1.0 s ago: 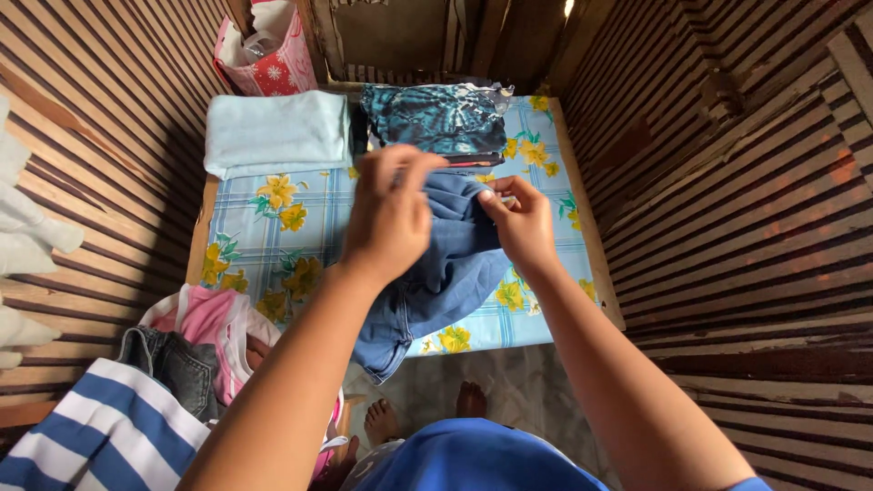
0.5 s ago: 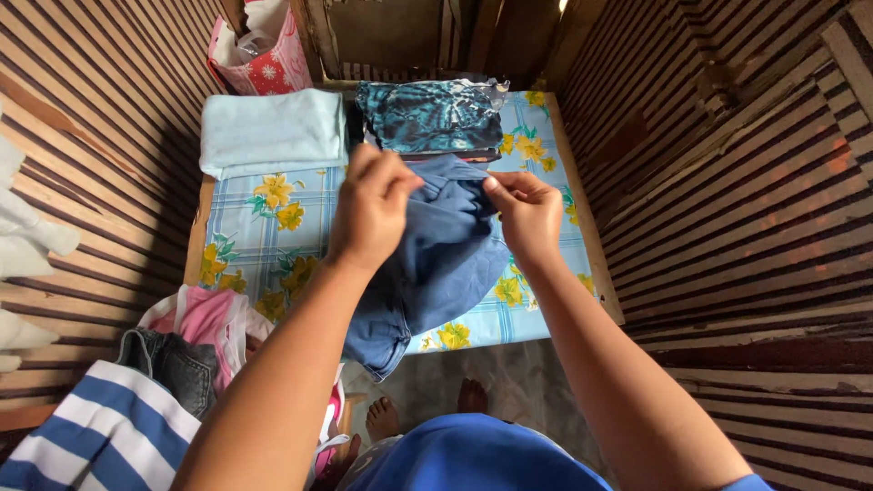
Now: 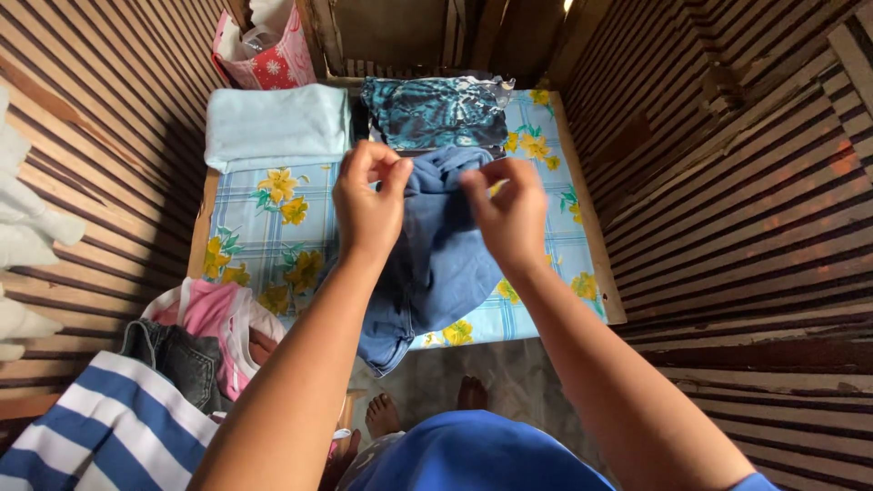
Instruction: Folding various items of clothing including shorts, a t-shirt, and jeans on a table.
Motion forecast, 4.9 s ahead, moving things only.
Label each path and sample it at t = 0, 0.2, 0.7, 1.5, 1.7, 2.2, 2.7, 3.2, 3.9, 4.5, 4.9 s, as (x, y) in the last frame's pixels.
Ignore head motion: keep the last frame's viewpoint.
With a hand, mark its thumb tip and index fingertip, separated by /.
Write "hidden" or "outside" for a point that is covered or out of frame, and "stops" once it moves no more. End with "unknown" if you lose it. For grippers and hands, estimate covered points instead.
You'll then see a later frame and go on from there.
blue denim jeans: (430, 256) (422, 274) (422, 267) (412, 282) (418, 274) (428, 265) (425, 271) (430, 263) (433, 272) stops
left hand: (407, 160)/(391, 162) (430, 182)/(419, 181) (379, 211)/(370, 213) (407, 214)/(400, 217) (403, 201)/(404, 202) (396, 197)/(382, 174) (432, 251)/(428, 230) (439, 205)/(428, 203) (461, 203)/(433, 223) (427, 172)/(431, 190) (450, 171)/(426, 160)
right hand: (464, 177)/(485, 171) (446, 214)/(462, 202) (488, 204)/(498, 208) (454, 244)/(446, 215) (466, 233)/(472, 224) (508, 196)/(509, 205) (471, 220)/(457, 212) (513, 212)/(517, 211) (499, 189)/(499, 192) (505, 210)/(504, 198) (479, 199)/(489, 205)

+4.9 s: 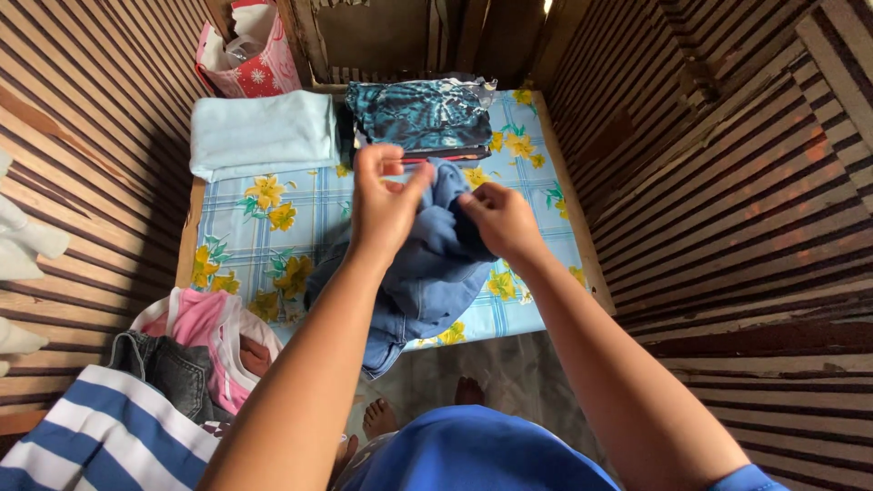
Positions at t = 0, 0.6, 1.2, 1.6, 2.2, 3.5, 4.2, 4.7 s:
left hand: (430, 172)/(406, 163) (405, 221)/(392, 214) (431, 216)/(440, 195) (416, 230)/(409, 221) (415, 199)/(425, 199) (431, 208)/(419, 202) (420, 191)/(421, 170) (384, 197)/(397, 175)
right hand: (461, 200)/(472, 205) (525, 180)/(504, 174) (490, 174)/(459, 179) (455, 196)/(437, 204) (467, 201)/(471, 208) (497, 175)/(485, 178) (460, 198)/(469, 171) (476, 147)/(468, 151)

